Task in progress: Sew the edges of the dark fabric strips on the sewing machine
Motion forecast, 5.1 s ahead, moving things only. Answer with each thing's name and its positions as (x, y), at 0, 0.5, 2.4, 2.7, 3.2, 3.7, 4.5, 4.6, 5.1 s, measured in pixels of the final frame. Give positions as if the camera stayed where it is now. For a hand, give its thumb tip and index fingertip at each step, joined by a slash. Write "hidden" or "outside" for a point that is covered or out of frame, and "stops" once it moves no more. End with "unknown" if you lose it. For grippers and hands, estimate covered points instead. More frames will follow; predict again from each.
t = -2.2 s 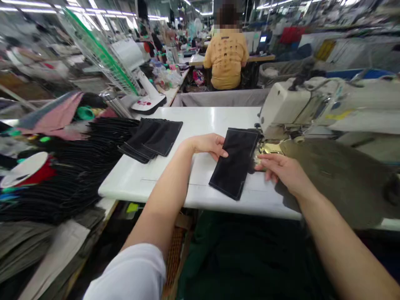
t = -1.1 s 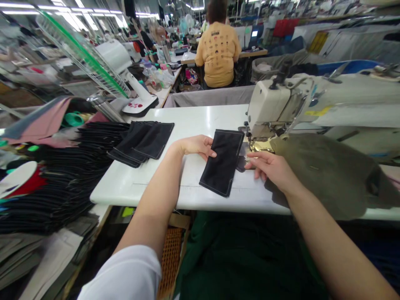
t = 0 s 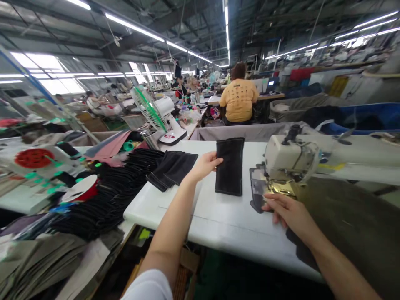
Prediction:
right hand: (266, 198)/(263, 198) (263, 200)/(262, 194) outside outside outside outside outside outside outside

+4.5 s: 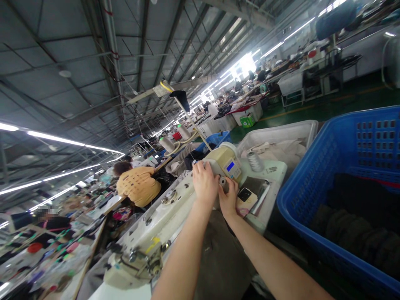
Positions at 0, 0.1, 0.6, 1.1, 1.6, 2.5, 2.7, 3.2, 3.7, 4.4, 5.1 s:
left hand: (215, 176)/(211, 166) (215, 176)/(210, 166) (214, 175)/(210, 167) (215, 176)/(210, 169) (215, 176)/(210, 166) (216, 176)/(210, 163) (225, 208)/(226, 196) outside outside/(205, 292) outside outside
right hand: (219, 184)/(224, 178) (219, 184)/(224, 178) (219, 185)/(223, 177) (219, 185)/(224, 178) (220, 183)/(224, 179) (220, 184)/(224, 180) (221, 184)/(226, 179) outside/(214, 299) (214, 296)/(222, 299) outside outside/(180, 290)

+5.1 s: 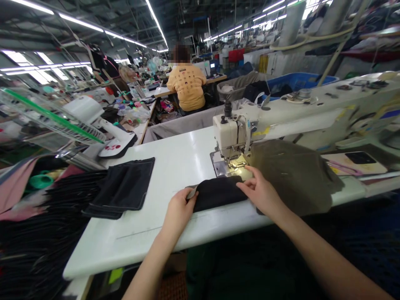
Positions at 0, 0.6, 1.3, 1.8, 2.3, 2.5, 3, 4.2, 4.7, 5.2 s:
dark rectangular fabric piece: (220, 193) (219, 191) (220, 191) (220, 190) (215, 195) (214, 196) (214, 195) (217, 163) (218, 162) (217, 159)
left hand: (195, 194)/(197, 198) (196, 192)/(195, 198) (197, 193)/(194, 199) (197, 193)/(195, 199) (189, 191)/(188, 197) (189, 194)/(187, 199) (189, 195)/(190, 190) (220, 157)/(222, 149) (220, 157)/(222, 149) (221, 159)/(222, 157)
right hand: (239, 183)/(242, 172) (239, 188)/(233, 187) (239, 189)/(234, 188) (238, 189)/(234, 188) (238, 191)/(236, 190) (237, 193)/(235, 187) (237, 193)/(235, 187) (234, 184)/(231, 178) stops

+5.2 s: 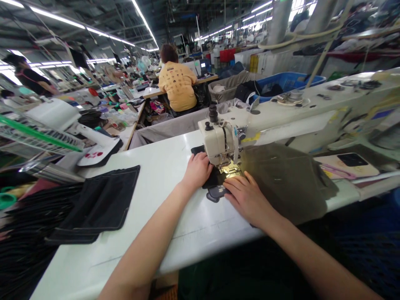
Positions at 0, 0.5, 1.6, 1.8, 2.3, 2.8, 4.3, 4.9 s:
dark rectangular fabric piece: (206, 168) (207, 169) (204, 164) (200, 164) (201, 194) (198, 197) (193, 177) (192, 176)
left hand: (212, 166)/(213, 163) (219, 189)/(224, 184) (215, 181)/(221, 174) (217, 185)/(219, 175) (224, 204)/(223, 187) (221, 206)/(233, 199) (214, 181)/(221, 177) (215, 180)/(221, 175)
right hand: (226, 193)/(222, 187) (226, 191)/(221, 184) (226, 190)/(220, 183) (228, 190)/(222, 184) (237, 198)/(230, 192) (239, 198)/(226, 194) (229, 184)/(222, 180) (229, 193)/(221, 188)

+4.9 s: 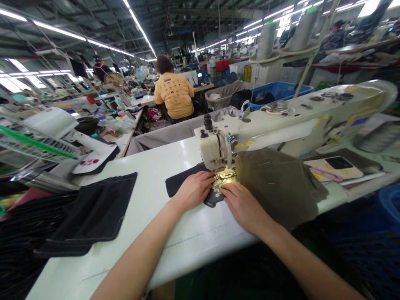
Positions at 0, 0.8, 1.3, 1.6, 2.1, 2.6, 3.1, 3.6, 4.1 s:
dark rectangular fabric piece: (189, 181) (189, 181) (188, 208) (189, 208) (207, 208) (204, 208) (197, 199) (198, 197) (197, 195)
left hand: (212, 185)/(218, 180) (211, 184)/(216, 178) (214, 217)/(219, 206) (209, 213)/(218, 203) (190, 200)/(183, 201) (207, 203)/(210, 199) (218, 196)/(223, 188) (218, 195)/(222, 187) (217, 195)/(221, 185)
right hand: (226, 197)/(218, 192) (225, 198)/(217, 193) (230, 195)/(221, 192) (229, 195)/(221, 193) (246, 196)/(233, 190) (243, 208)/(231, 210) (231, 198)/(222, 200) (232, 197)/(221, 196) (231, 197)/(220, 194)

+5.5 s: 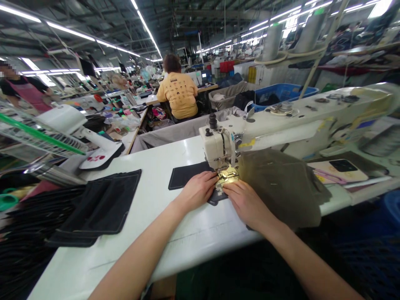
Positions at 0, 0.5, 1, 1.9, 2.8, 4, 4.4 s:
dark rectangular fabric piece: (194, 176) (193, 176) (193, 175) (233, 216) (228, 212) (214, 190) (222, 223)
left hand: (214, 186)/(221, 180) (214, 185)/(220, 180) (213, 184)/(220, 179) (220, 194)/(222, 187) (226, 218)/(232, 207) (217, 199)/(220, 184) (223, 238)/(229, 215)
right hand: (229, 196)/(220, 192) (230, 196)/(220, 191) (229, 196)/(220, 191) (234, 198)/(225, 194) (237, 211)/(228, 205) (231, 200)/(223, 195) (236, 198)/(229, 196)

